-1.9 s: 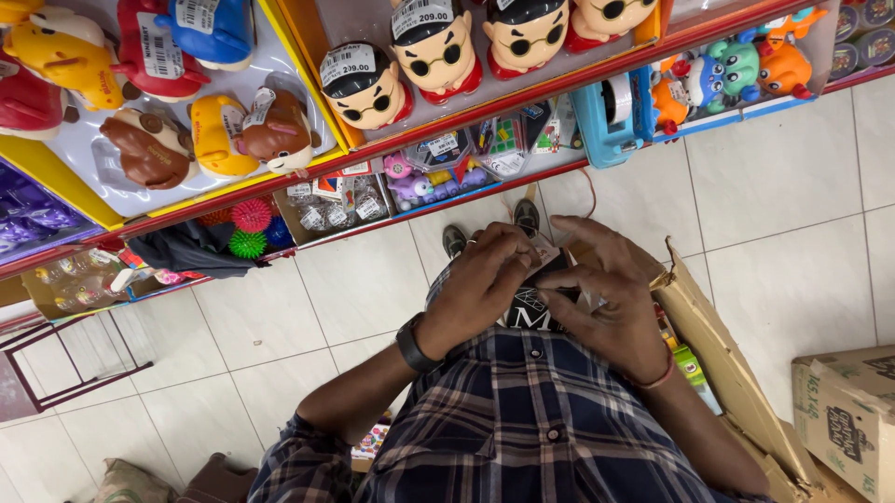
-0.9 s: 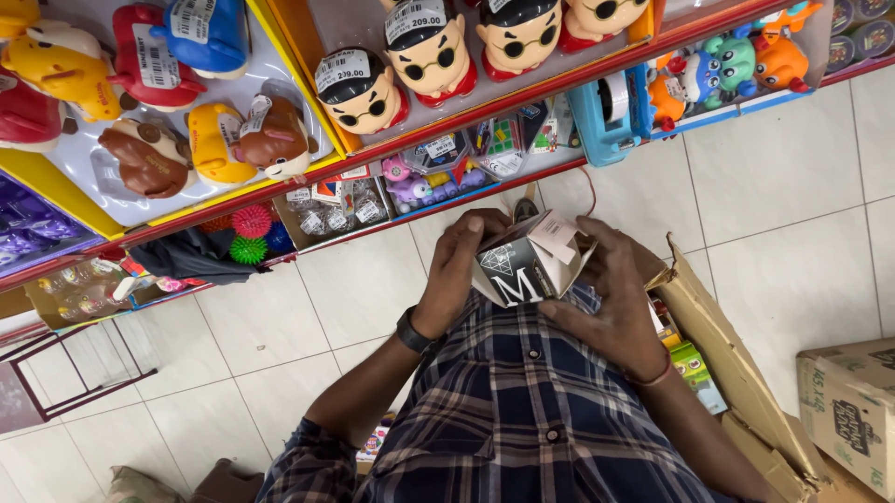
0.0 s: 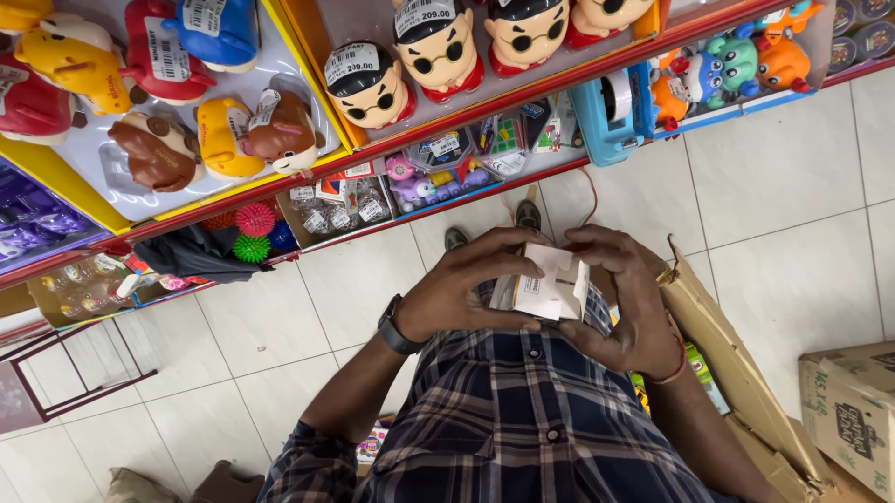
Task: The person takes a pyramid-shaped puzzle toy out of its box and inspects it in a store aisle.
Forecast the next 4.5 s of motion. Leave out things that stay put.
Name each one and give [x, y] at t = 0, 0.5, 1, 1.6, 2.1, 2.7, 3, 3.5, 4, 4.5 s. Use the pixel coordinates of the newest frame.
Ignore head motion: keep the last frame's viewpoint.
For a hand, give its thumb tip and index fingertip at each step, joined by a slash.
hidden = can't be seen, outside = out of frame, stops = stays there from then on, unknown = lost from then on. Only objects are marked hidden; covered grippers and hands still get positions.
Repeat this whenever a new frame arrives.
small black and white puzzle box: [543, 284] [544, 285] [547, 278] [553, 280] [555, 281] [559, 269] [560, 273] [560, 277] [564, 274] [557, 258]
left hand: [529, 334]/[540, 274] [535, 331]/[537, 281] [537, 316]/[541, 267] [548, 318]/[544, 275] [549, 319]/[543, 277] [558, 316]/[547, 271] [559, 322]/[551, 269] [556, 316]/[553, 258] [561, 313]/[560, 255] [561, 312]/[548, 240]
right hand: [562, 323]/[580, 255] [567, 308]/[580, 256] [552, 320]/[580, 243] [560, 318]/[564, 281] [566, 323]/[564, 285] [567, 274]/[586, 212] [563, 283]/[562, 222] [559, 276]/[564, 229] [563, 269]/[567, 228] [588, 269]/[581, 205]

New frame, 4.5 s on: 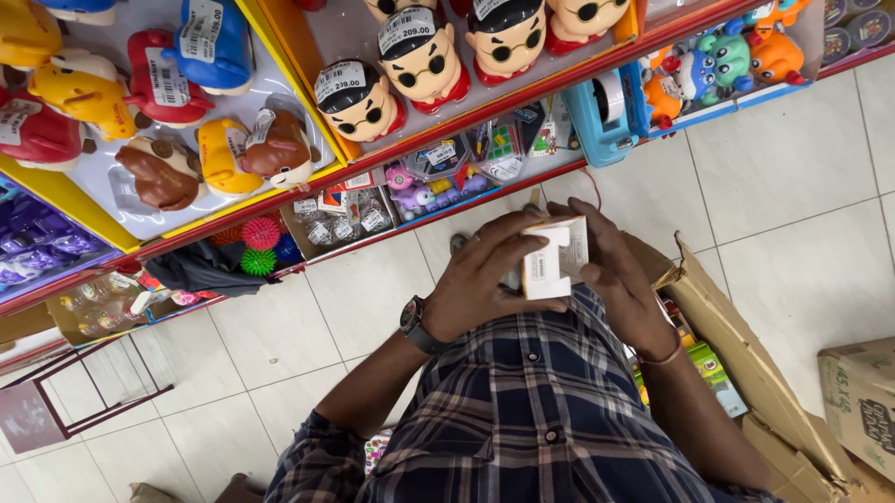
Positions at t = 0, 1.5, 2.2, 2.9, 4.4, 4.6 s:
small black and white puzzle box: [551, 257] [541, 240] [521, 240] [494, 254] [479, 247] [479, 248]
left hand: [557, 311]/[541, 239] [546, 287]/[528, 223] [486, 225]/[496, 223] [456, 210]/[468, 250] [456, 241]/[450, 205] [450, 248]/[445, 203]
right hand: [582, 267]/[573, 205] [571, 288]/[582, 203] [529, 281]/[556, 209] [550, 265]/[535, 229] [506, 252]/[524, 261] [515, 248]/[532, 258]

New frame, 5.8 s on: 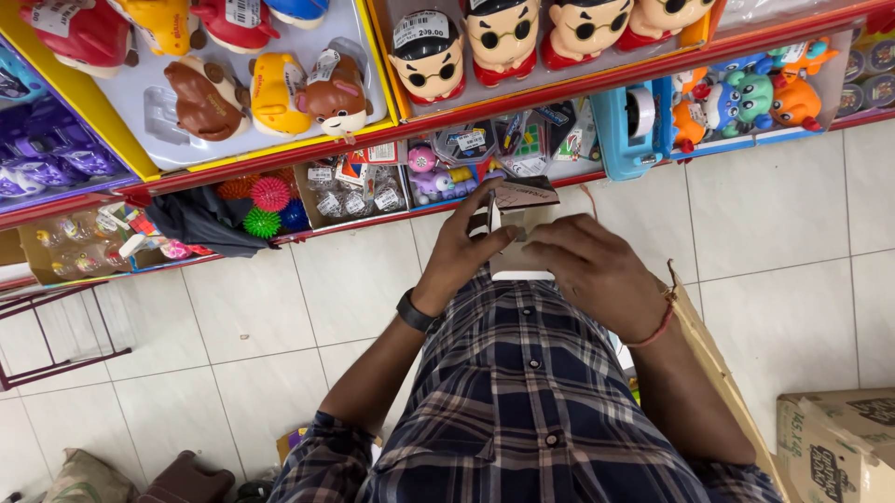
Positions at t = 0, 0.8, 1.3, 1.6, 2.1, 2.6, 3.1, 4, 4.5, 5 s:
small black and white puzzle box: [520, 224] [524, 219] [528, 211] [518, 208] [520, 208] [521, 205] [521, 208] [521, 206] [522, 207] [498, 207]
left hand: [513, 236]/[500, 177] [520, 237]/[498, 172] [512, 247]/[499, 184] [501, 238]/[491, 179] [501, 243]/[493, 177] [505, 230]/[493, 173] [503, 238]/[492, 178] [505, 231]/[494, 180] [505, 230]/[492, 181] [461, 196]/[485, 175]
right hand: [554, 256]/[537, 244] [539, 252]/[540, 235] [508, 284]/[512, 251] [478, 293]/[499, 227] [478, 298]/[499, 227] [483, 292]/[507, 228] [485, 294]/[500, 227] [475, 282]/[501, 217] [475, 286]/[499, 212] [564, 243]/[568, 212]

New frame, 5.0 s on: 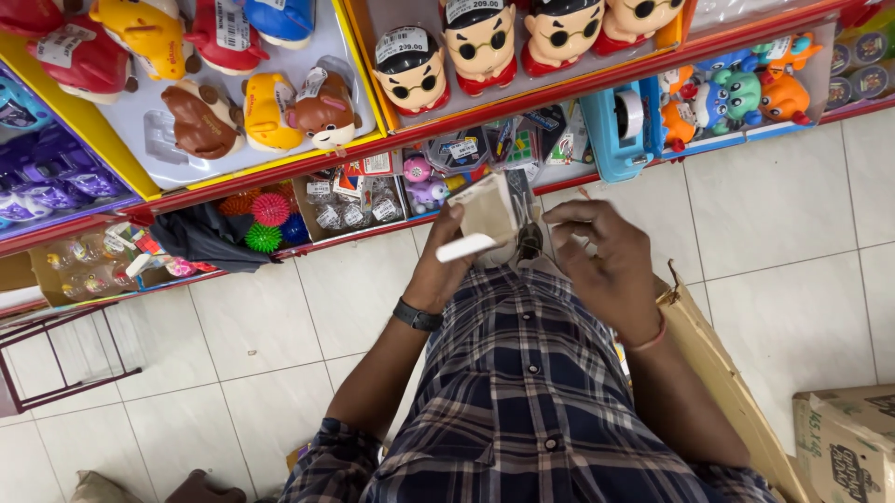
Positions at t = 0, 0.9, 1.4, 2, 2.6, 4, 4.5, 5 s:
small black and white puzzle box: [491, 215] [540, 217] [554, 235] [553, 242] [573, 230] [608, 214] stops
left hand: [453, 205]/[477, 184] [462, 232]/[465, 224] [557, 269]/[547, 207] [559, 281]/[548, 213] [575, 267]/[564, 206] [618, 246]/[602, 190] stops
right hand: [554, 247]/[558, 217] [546, 248]/[593, 191] [550, 256]/[570, 188] [568, 269]/[565, 214] [589, 259]/[591, 203] [684, 162]/[673, 158] [661, 171]/[663, 162] [657, 174]/[660, 167]

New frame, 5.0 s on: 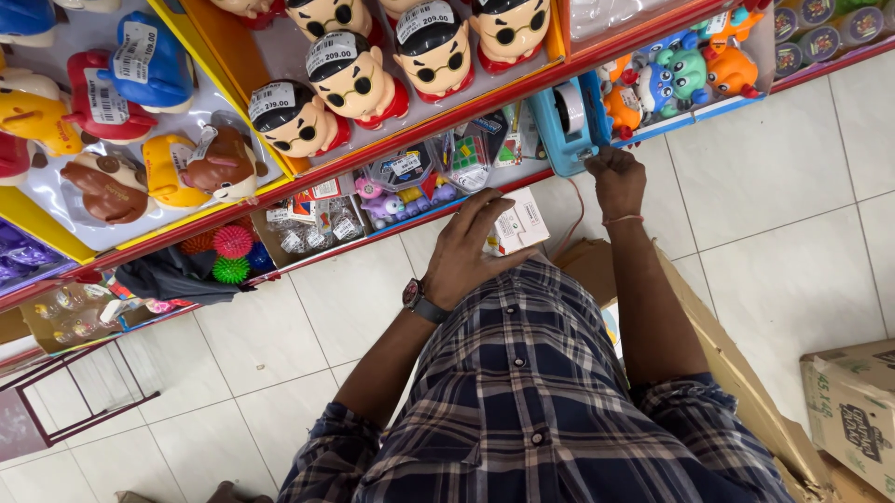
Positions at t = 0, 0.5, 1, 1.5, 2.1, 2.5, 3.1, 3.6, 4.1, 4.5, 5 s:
small black and white puzzle box: [517, 224] [513, 223] [501, 235] [495, 248] [490, 248] [495, 249] [485, 244] [448, 243] [419, 266] [397, 274] [377, 279]
piece of clear tape: [585, 158] [571, 184] [520, 226] hidden hidden hidden hidden hidden hidden hidden hidden
left hand: [529, 255]/[508, 201] [527, 251]/[503, 201] [519, 267]/[495, 209] [512, 279]/[494, 218] [508, 281]/[484, 212] [512, 285]/[490, 222] [507, 281]/[485, 232] [427, 222]/[420, 204] [380, 250]/[412, 239] [367, 272]/[391, 261] [367, 292]/[342, 254]
right hand: [590, 163]/[594, 154] [587, 196]/[578, 190] [538, 232]/[531, 228] [507, 246]/[498, 238] [496, 254]/[493, 214] [486, 241]/[493, 191] [497, 232]/[483, 196] [479, 248]/[467, 204] [426, 312]/[411, 247] [408, 305]/[388, 272] [413, 301]/[402, 298]

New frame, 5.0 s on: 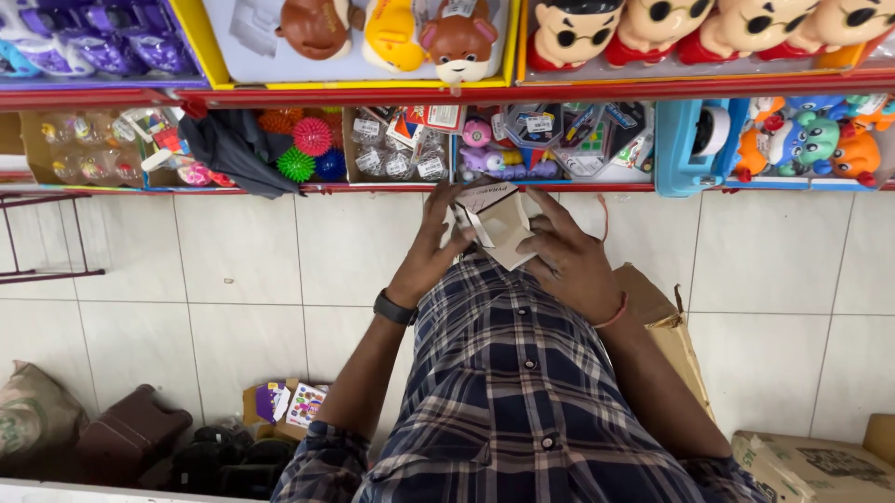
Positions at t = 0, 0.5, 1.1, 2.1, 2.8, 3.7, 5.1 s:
small black and white puzzle box: [495, 222] [477, 229] [490, 226] [460, 233] [456, 235] [487, 298] [492, 299]
blue-faced pyramid puzzle: hidden hidden hidden [528, 143] [527, 149] [527, 250] [533, 269]
left hand: [473, 232]/[457, 184] [463, 213]/[454, 184] [476, 215]/[465, 187] [450, 222]/[440, 197] [446, 224]/[440, 200] [495, 304]/[519, 206] [510, 303]/[529, 223]
right hand: [531, 257]/[528, 249] [516, 257]/[507, 248] [521, 229]/[522, 211] [524, 158]/[548, 136] [524, 166]/[547, 141] [552, 277]/[537, 231] [546, 297]/[535, 235]

